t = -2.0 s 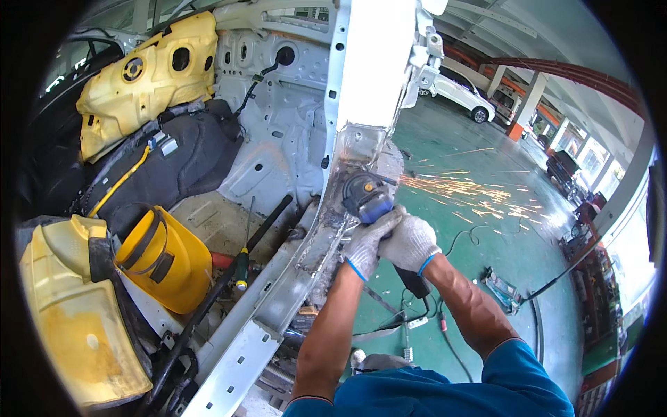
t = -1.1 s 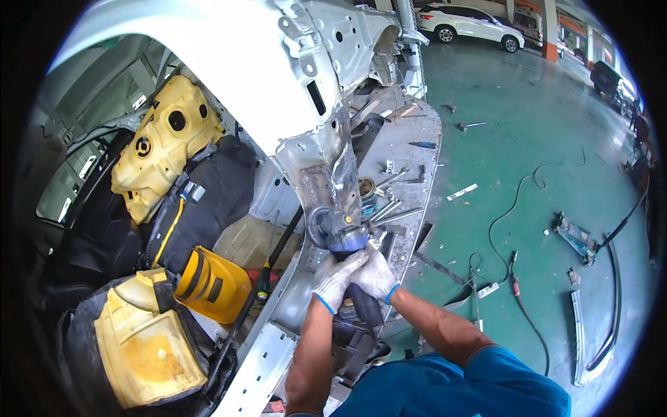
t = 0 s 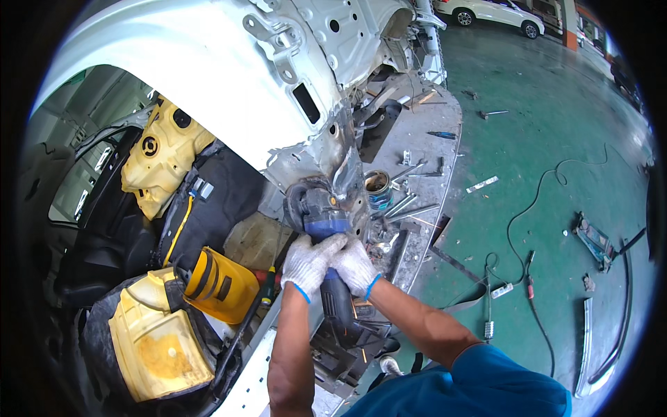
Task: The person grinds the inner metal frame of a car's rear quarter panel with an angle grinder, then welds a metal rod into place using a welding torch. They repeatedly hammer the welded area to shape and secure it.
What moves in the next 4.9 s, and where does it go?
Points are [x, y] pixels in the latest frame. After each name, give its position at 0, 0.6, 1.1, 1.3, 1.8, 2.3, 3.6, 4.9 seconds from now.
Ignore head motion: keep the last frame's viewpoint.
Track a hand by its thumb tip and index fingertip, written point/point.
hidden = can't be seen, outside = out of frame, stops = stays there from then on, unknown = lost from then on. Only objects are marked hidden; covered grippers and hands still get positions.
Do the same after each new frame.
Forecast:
blue and gray angle grinder: [327, 242] [327, 242] [322, 238] [321, 236] [335, 258] [330, 248] [325, 251] [324, 265]
left hand: [342, 239]/[328, 243] [340, 239]/[331, 241] [332, 237]/[320, 241] [336, 235]/[323, 238] [345, 257]/[330, 256] [341, 250]/[323, 255] [343, 251]/[319, 260] [335, 268]/[320, 268]
right hand: [321, 255]/[322, 240] [319, 259]/[322, 243] [316, 251]/[315, 238] [316, 252]/[314, 239] [328, 267]/[329, 256] [326, 265]/[325, 251] [320, 267]/[319, 253] [315, 274]/[318, 263]

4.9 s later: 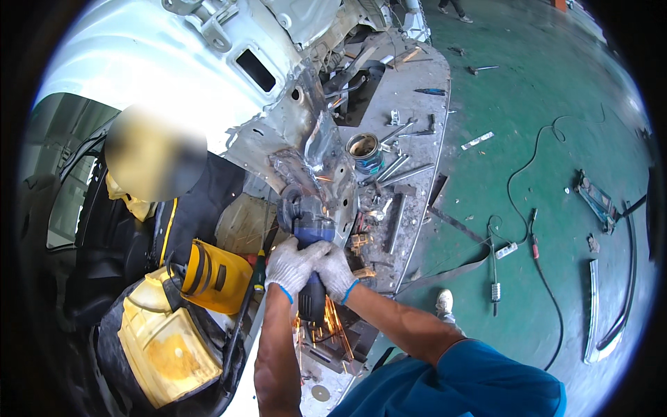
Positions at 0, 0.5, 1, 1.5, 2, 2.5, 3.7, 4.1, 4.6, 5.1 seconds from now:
blue and gray angle grinder: [313, 243] [312, 242] [307, 242] [312, 245] [313, 243] [310, 243] [319, 265] [313, 255] [309, 252] [312, 265]
left hand: [323, 246]/[308, 247] [321, 243]/[312, 246] [317, 241]/[305, 246] [322, 243]/[308, 246] [323, 240]/[313, 247] [321, 240]/[307, 249] [331, 261]/[308, 269] [322, 252]/[303, 258] [314, 257]/[305, 259] [321, 264]/[300, 271]
right hand: [304, 254]/[307, 241] [300, 257]/[304, 244] [296, 256]/[301, 245] [299, 259]/[304, 247] [301, 259]/[302, 246] [300, 259]/[301, 248] [308, 274]/[306, 265] [299, 267]/[300, 258] [296, 265]/[297, 255] [302, 275]/[299, 269]

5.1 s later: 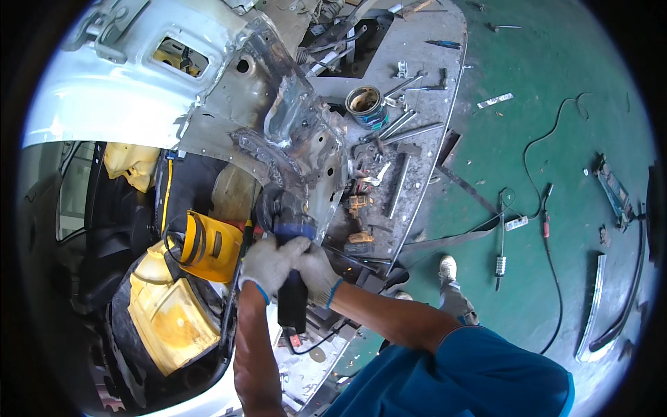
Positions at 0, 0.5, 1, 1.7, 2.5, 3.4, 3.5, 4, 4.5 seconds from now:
blue and gray angle grinder: [294, 241] [294, 236] [290, 231] [301, 259] [296, 246] [296, 242] [300, 252] [321, 256] [321, 204]
left hand: [301, 242]/[283, 246] [303, 238]/[282, 244] [295, 234]/[280, 239] [306, 257]/[288, 263] [305, 241]/[281, 251] [300, 237]/[285, 244] [307, 247]/[287, 257] [322, 263]/[328, 254] [322, 212]/[333, 193]
right hand: [282, 253]/[282, 244] [280, 250]/[281, 239] [277, 248]/[277, 238] [290, 270]/[288, 266] [285, 257]/[284, 247] [283, 255]/[281, 247] [290, 264]/[288, 259] [321, 274]/[335, 260] [327, 225]/[337, 201]

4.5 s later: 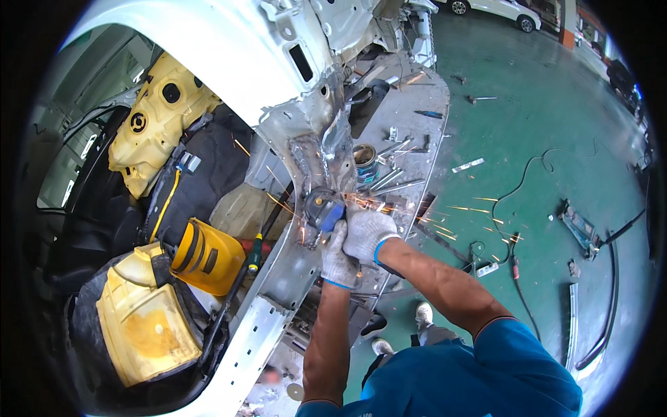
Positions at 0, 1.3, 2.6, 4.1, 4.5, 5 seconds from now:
blue and gray angle grinder: [338, 219] [422, 277] [433, 237] [365, 141] stops
left hand: [337, 226]/[345, 215] [421, 293]/[414, 285] [427, 269]/[411, 262] [372, 137]/[359, 132] stops
right hand: [345, 232]/[353, 216] [409, 283]/[415, 274] [422, 252]/[427, 233] [356, 155]/[361, 147] [358, 158]/[359, 144] [357, 161]/[357, 141]

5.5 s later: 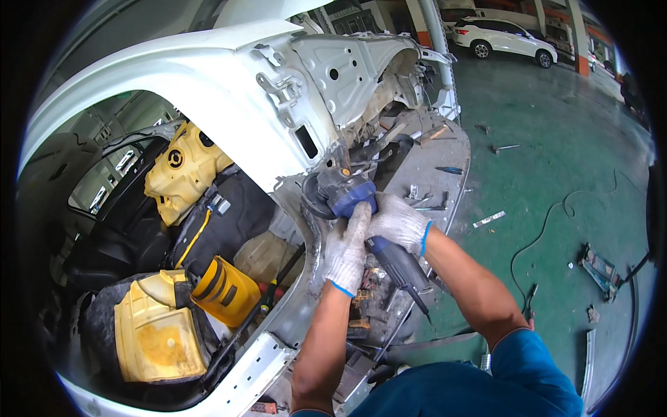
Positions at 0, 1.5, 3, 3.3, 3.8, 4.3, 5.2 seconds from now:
blue and gray angle grinder: [363, 214] [346, 217] [360, 220] [358, 224] [330, 228] [335, 255] [312, 239]
left hand: [364, 206]/[358, 205] [350, 220]/[343, 203] [369, 218]/[363, 211] [364, 227]/[358, 213] [333, 232]/[329, 219] [342, 255]/[335, 250] [315, 237]/[303, 237]
right hand: [353, 231]/[350, 209] [347, 231]/[364, 209] [356, 234]/[365, 209] [357, 244]/[371, 215] [329, 246]/[344, 222] [325, 269]/[333, 243] [306, 239]/[308, 232]

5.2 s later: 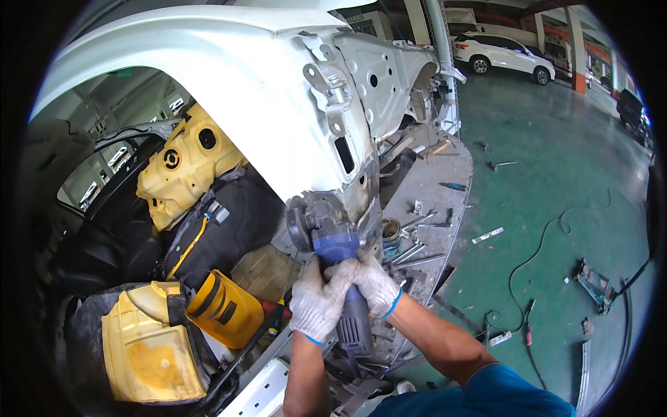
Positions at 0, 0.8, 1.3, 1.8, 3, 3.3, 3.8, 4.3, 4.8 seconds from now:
blue and gray angle grinder: [340, 264] [344, 261] [351, 269] [346, 259] [346, 256] [350, 264] [346, 262] [400, 302] [447, 348]
left hand: [348, 263]/[329, 260] [352, 262]/[338, 263] [357, 273]/[344, 267] [352, 262]/[332, 257] [347, 263]/[332, 254] [345, 269]/[341, 261] [341, 259]/[343, 255] [414, 309]/[385, 301] [459, 349]/[448, 356]
right hand: [333, 263]/[332, 254] [334, 271]/[334, 259] [343, 280]/[337, 269] [336, 263]/[332, 256] [336, 265]/[330, 256] [338, 277]/[332, 261] [331, 273]/[335, 250] [395, 319]/[387, 293] [442, 364]/[437, 345]

